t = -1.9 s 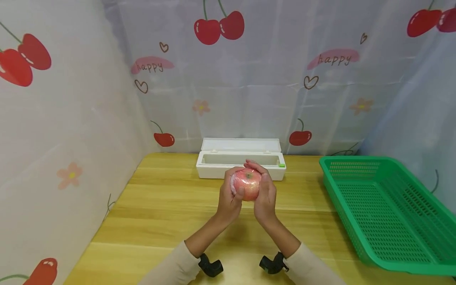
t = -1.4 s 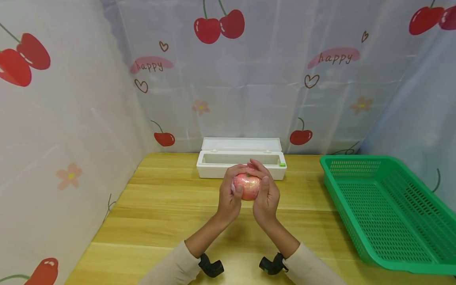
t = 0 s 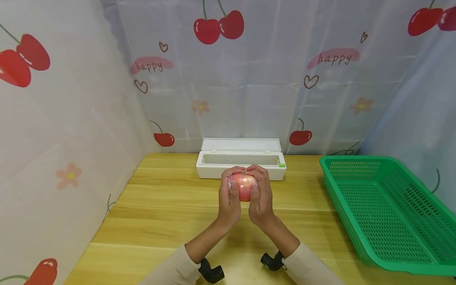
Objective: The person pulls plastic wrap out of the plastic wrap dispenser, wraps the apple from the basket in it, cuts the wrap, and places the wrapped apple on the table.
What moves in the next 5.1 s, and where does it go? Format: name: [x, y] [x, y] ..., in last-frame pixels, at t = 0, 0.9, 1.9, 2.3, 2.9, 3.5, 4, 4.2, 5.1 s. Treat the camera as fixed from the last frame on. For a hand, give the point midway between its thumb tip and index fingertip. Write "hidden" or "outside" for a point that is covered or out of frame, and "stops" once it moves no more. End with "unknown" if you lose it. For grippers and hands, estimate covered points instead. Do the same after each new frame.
red apple in plastic wrap: [244, 186] [244, 183] [240, 179] [241, 180] [238, 179] stops
right hand: [250, 178] [250, 175] [245, 176] [245, 176] [242, 175] stops

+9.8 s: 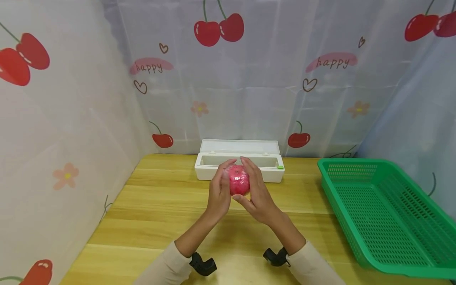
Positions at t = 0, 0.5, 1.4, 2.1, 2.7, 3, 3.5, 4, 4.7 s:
left hand: [236, 166] [240, 171] [238, 169] [235, 166] [236, 170] [235, 167] [237, 169] [239, 169] [244, 175]

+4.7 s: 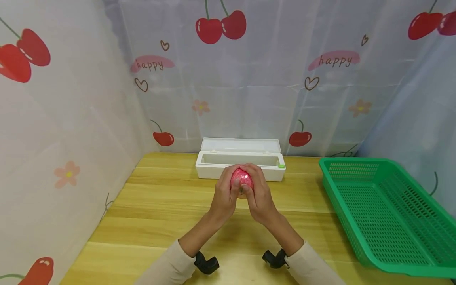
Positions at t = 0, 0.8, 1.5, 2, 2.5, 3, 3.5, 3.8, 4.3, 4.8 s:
left hand: [245, 173] [243, 173] [238, 168] [239, 170] [235, 161] [232, 161] [235, 165] [232, 164] [235, 168] [233, 173]

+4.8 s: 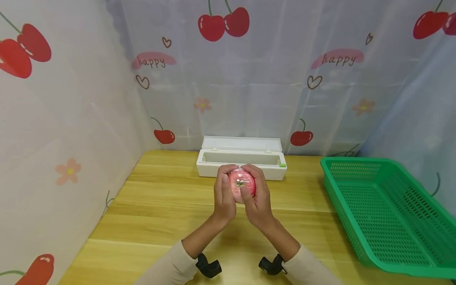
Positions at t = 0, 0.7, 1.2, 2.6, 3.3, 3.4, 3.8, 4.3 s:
red apple in plastic wrap: [242, 185] [237, 183] [239, 185] [240, 186] [243, 185] [241, 185] [239, 175] [241, 177]
left hand: [235, 171] [231, 170] [234, 173] [233, 171] [239, 175] [237, 173] [230, 163] [235, 166]

